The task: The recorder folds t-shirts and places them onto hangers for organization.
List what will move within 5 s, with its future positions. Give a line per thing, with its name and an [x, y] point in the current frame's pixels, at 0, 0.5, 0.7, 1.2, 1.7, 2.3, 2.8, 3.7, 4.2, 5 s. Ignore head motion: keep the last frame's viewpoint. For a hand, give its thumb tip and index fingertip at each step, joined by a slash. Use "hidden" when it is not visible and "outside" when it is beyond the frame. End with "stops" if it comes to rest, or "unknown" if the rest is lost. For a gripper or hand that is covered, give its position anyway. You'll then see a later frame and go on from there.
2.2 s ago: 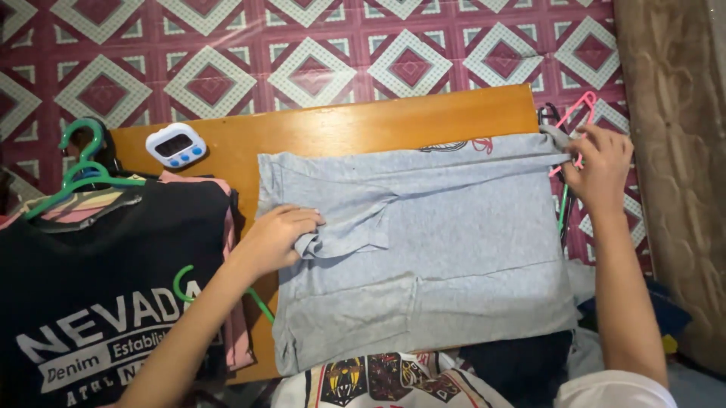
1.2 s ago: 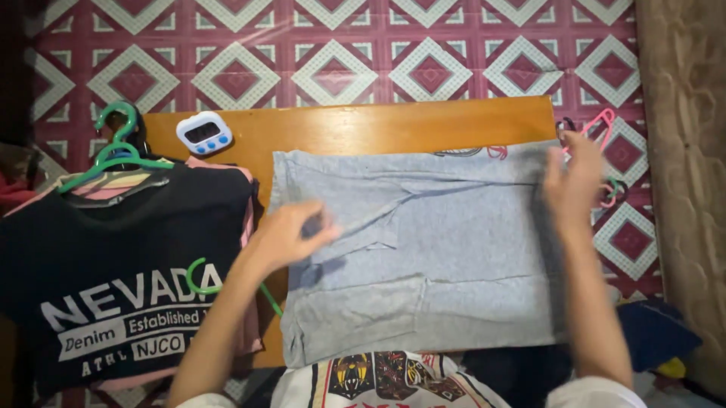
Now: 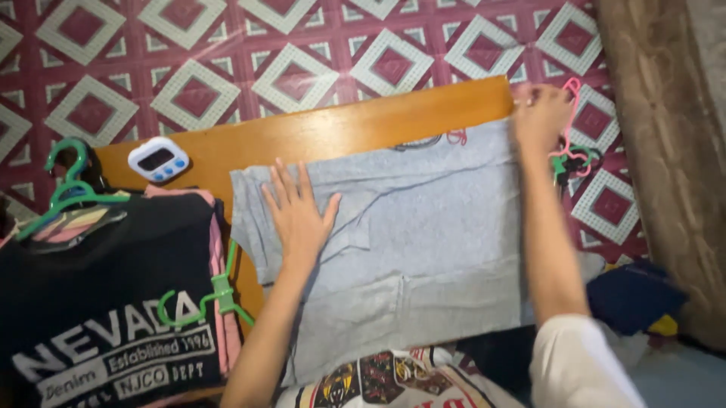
gray t-shirt with bicycle print: [391, 244] [396, 241] [399, 234] [399, 234] [399, 234] [399, 234] [399, 234] [397, 238] [398, 235] [408, 250]
left hand: [341, 197]/[302, 163] [344, 211]/[303, 174] [348, 196]/[322, 163] [372, 202]/[346, 169] [313, 210]/[284, 179] [373, 275]/[364, 241] [368, 282]/[355, 252] [348, 320]/[329, 315] [379, 305]/[364, 271] [287, 253]/[288, 231]
right hand: [516, 94]/[524, 106] [486, 142]/[507, 119] [416, 166]/[432, 133] [424, 164]/[437, 137] [414, 177]/[428, 147] [394, 280]/[396, 247] [496, 245]/[508, 220] [572, 256]/[574, 255] [436, 294]/[440, 271] [537, 150]/[527, 157]

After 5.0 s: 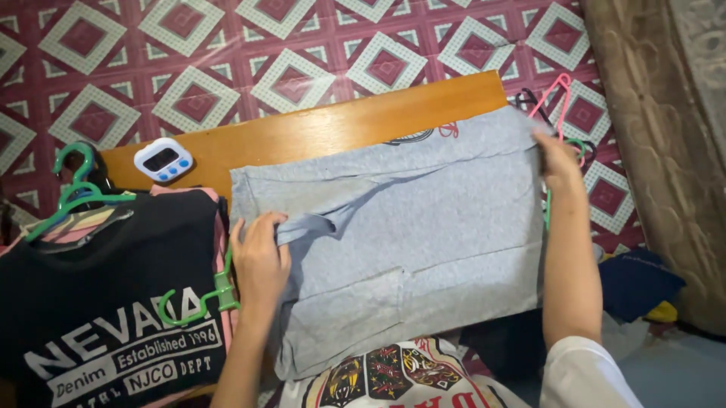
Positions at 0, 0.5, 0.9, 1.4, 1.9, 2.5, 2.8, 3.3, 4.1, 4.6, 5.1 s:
left hand: [280, 243]/[280, 220] [286, 261]/[286, 241] [263, 167]/[263, 154] [364, 219]/[352, 194] [382, 219]/[383, 208] [342, 204]/[341, 194] [289, 145]/[281, 145] [286, 150]/[271, 153] [269, 194]/[260, 186] [271, 249]/[270, 240] [271, 221]/[270, 206]
right hand: [529, 135]/[519, 143] [553, 145]/[562, 150] [485, 162]/[490, 130] [472, 211]/[455, 205] [408, 178]/[413, 164] [571, 118]/[567, 116] [519, 85]/[513, 93] [543, 74]/[553, 95] [379, 180]/[378, 162] [372, 218]/[369, 208] [376, 189]/[374, 169]

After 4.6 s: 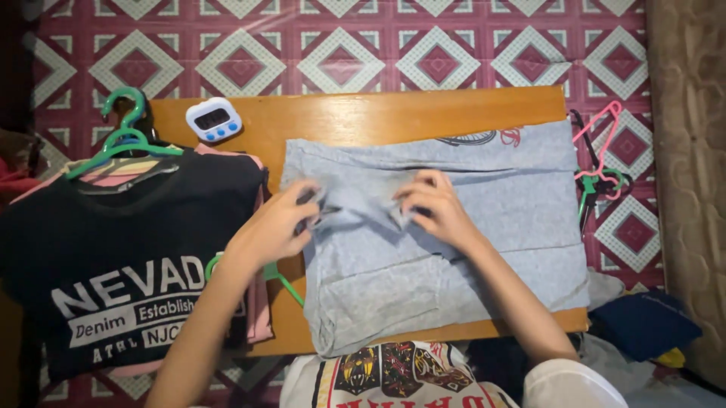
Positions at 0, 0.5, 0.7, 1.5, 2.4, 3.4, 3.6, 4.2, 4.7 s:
gray t-shirt with bicycle print: [437, 238] [438, 233] [433, 229] [433, 226] [393, 220] [403, 215] [403, 216] [404, 218] [395, 206]
light green plastic hanger: [268, 270] [268, 270] [268, 270] [268, 270] [216, 305] [217, 281] stops
left hand: [306, 225]/[308, 216] [312, 197]/[313, 182] [304, 224]/[320, 212] [304, 126]/[298, 119] [234, 176]/[200, 152] [329, 197]/[343, 177] [335, 213]/[341, 194] [372, 197]/[346, 154] [378, 270]/[368, 231]
right hand: [408, 212]/[408, 201] [418, 184]/[420, 163] [402, 215]/[401, 183] [443, 116]/[449, 115] [406, 136]/[414, 102] [477, 141]/[486, 111] [483, 124]/[489, 106] [453, 142]/[460, 118] [419, 242]/[420, 209]

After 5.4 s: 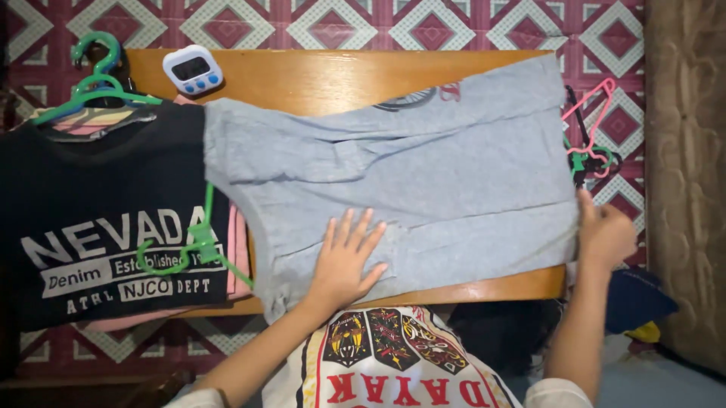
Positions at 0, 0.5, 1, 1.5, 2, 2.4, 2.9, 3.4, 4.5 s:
gray t-shirt with bicycle print: [397, 190] [426, 198] [379, 194] [402, 187] [425, 188] [406, 196] [416, 190] [397, 189] [391, 197]
light green plastic hanger: [204, 244] [246, 223] [252, 208] [277, 164] [343, 103] [400, 70] stops
left hand: [385, 263]/[380, 221] [394, 280]/[397, 238] [360, 253]/[340, 215] [363, 203]/[379, 166] [376, 189]/[383, 149] [341, 178]/[332, 146] [306, 157]/[318, 146] [317, 261]/[308, 236] [375, 257]/[392, 242]
right hand: [584, 194]/[599, 214] [545, 211]/[548, 201] [385, 199]/[374, 168] [432, 169]/[446, 149] [471, 160]/[496, 149] [475, 171]/[500, 154] [531, 125]/[532, 112] [486, 209]/[502, 178] [358, 131]/[371, 132]

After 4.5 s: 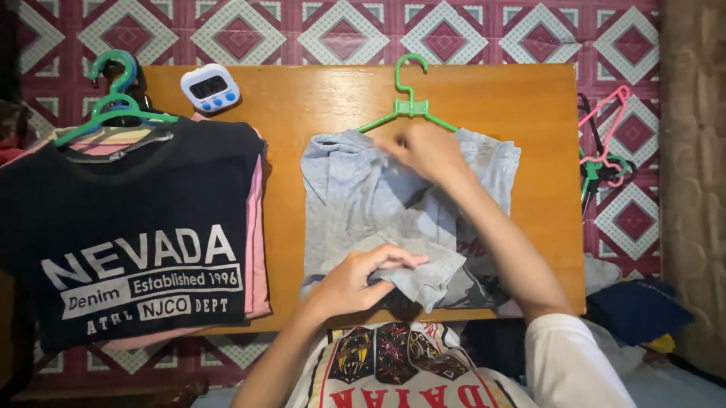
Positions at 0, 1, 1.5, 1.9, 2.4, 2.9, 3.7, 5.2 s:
gray t-shirt with bicycle print: [406, 221] [406, 217] [411, 220] [413, 240] [413, 240] [407, 224] [400, 218] [415, 194]
light green plastic hanger: [411, 109] [411, 109] [411, 109] [436, 130] [445, 132] [461, 117] [473, 106] [473, 106]
left hand: [390, 283]/[407, 269] [315, 172]/[321, 160] [320, 244]/[309, 226] [315, 286]/[302, 261] [364, 278]/[334, 241] [370, 246]/[333, 212] [369, 243]/[328, 210] [430, 274]/[407, 224]
right hand: [373, 154]/[386, 154] [496, 164]/[512, 155] [505, 239]/[511, 231] [492, 319]/[493, 320] [348, 227]/[331, 197] [349, 157]/[332, 134] [351, 114]/[364, 107] [464, 221]/[463, 188]

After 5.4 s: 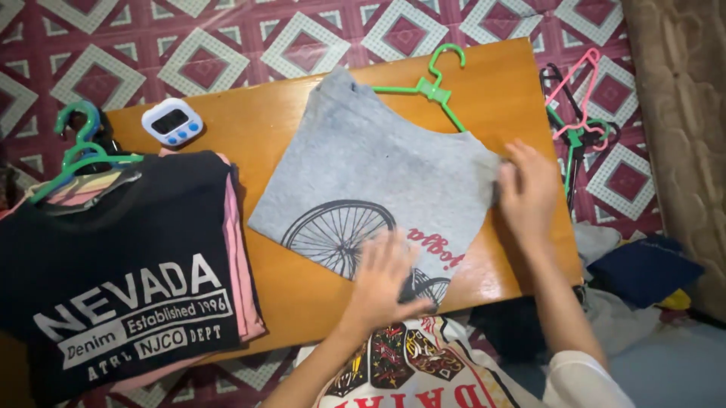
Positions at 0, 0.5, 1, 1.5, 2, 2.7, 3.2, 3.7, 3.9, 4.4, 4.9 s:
gray t-shirt with bicycle print: [377, 190] [374, 183] [371, 200] [397, 189] [404, 194] [404, 194] [404, 194] [404, 194] [402, 196] [400, 213] [460, 143]
light green plastic hanger: [433, 92] [433, 92] [433, 92] [409, 71] [408, 75] [408, 75] [408, 75] [408, 75] [408, 75] [407, 94] [390, 214]
left hand: [427, 291]/[405, 236] [428, 308]/[444, 278] [423, 285]/[395, 238] [402, 244]/[391, 209] [371, 231]/[354, 197] [373, 200]/[344, 167] [390, 225]/[381, 192] [368, 169]/[341, 134] [327, 125]/[296, 99] [334, 143]/[322, 127] [322, 110]/[316, 89]
right hand: [491, 169]/[498, 146] [499, 155]/[507, 163] [452, 193]/[463, 157] [400, 206]/[402, 175] [407, 232]/[421, 202] [430, 187]/[460, 162] [416, 220]/[432, 188] [436, 192]/[448, 161] [498, 151]/[513, 137] [481, 154]/[500, 141] [527, 222]/[558, 217]

